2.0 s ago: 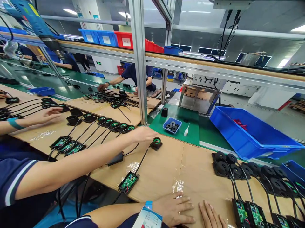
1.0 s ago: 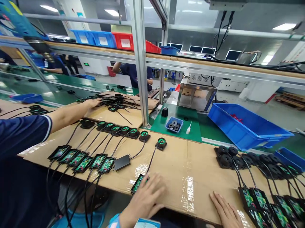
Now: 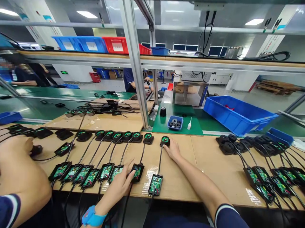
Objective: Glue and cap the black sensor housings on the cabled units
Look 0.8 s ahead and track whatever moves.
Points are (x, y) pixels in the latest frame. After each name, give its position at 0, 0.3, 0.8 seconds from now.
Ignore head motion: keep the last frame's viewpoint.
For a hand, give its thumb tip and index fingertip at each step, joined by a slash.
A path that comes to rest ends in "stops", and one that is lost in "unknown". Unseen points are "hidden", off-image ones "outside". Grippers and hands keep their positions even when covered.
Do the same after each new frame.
black sensor housing with cable and circuit box: (165, 141) (156, 139) (157, 138)
left hand: (134, 170)/(135, 159) (136, 173)/(140, 164) (144, 174)/(146, 166)
right hand: (163, 144)/(165, 138) (156, 142)/(159, 135) (150, 216)/(143, 209)

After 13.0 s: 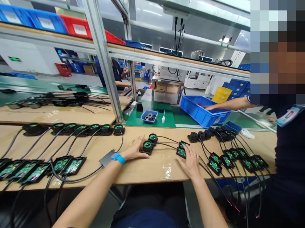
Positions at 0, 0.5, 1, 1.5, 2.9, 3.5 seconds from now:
left hand: (149, 157)/(146, 137) (154, 156)/(150, 137) (155, 153)/(149, 138) (156, 155)/(149, 139) (138, 124)/(140, 123) (149, 119)/(147, 117)

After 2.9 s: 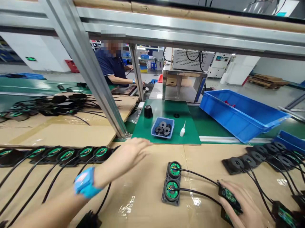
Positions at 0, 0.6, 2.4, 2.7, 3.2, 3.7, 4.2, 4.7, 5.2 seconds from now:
black sensor housing with cable and circuit box: (172, 191) (172, 191) (172, 191) (173, 191) (172, 200) (174, 212) (172, 216) (174, 209) (171, 210)
small white glue bottle: (183, 131) (183, 133) (221, 183) (210, 192) (207, 180) (209, 180) (211, 180) (213, 177) (214, 175)
left hand: (149, 153)/(153, 146) (164, 132)/(160, 129) (160, 210)/(151, 187) (179, 203)/(174, 180) (176, 207)/(176, 195) (178, 220)/(186, 216) (177, 221)/(178, 225) (178, 218)/(178, 217) (176, 223)/(177, 214)

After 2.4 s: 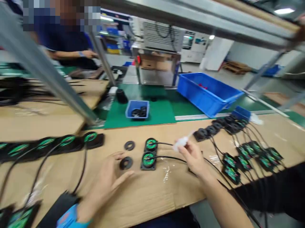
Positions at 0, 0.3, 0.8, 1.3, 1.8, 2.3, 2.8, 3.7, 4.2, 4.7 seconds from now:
black sensor housing with cable and circuit box: (149, 161) (148, 161) (146, 166) (148, 174) (147, 177) (149, 173) (146, 174) (152, 172) (149, 172) (152, 167)
small white glue bottle: (181, 143) (175, 152) (172, 144) (174, 144) (175, 144) (177, 141) (178, 140) (180, 141) (180, 140) (176, 135)
left hand: (133, 174)/(125, 161) (152, 167)/(147, 152) (147, 169)/(147, 160) (149, 177)/(155, 172) (148, 178)/(149, 180) (150, 176)/(149, 175) (147, 179)/(149, 174) (154, 185)/(153, 175) (153, 185)/(149, 179) (153, 181)/(153, 174)
right hand: (177, 146)/(175, 141) (173, 154)/(170, 153) (171, 142)/(168, 144) unknown

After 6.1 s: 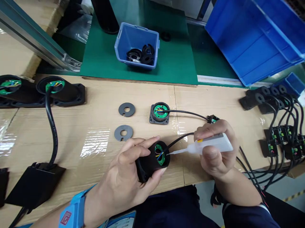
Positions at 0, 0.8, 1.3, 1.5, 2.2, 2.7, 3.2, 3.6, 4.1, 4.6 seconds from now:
black sensor housing with cable and circuit box: (160, 113) (160, 113) (160, 113) (160, 113) (160, 113) (160, 113) (160, 113) (160, 113) (160, 113) (154, 136)
black sensor housing with cable and circuit box: (153, 159) (153, 159) (153, 159) (152, 158) (154, 160) (167, 160) (167, 160) stops
small white glue bottle: (220, 146) (209, 147) (209, 147) (208, 146) (214, 150) (202, 138) (198, 139) (204, 134) (221, 114) (215, 121)
left hand: (160, 164)/(151, 154) (158, 164)/(151, 153) (156, 163)/(150, 152) (156, 163)/(150, 152) (158, 164)/(150, 143) (165, 171)/(159, 149) (160, 168)/(159, 149) (162, 169)/(160, 150) (166, 122)/(157, 105) (158, 136)/(160, 121)

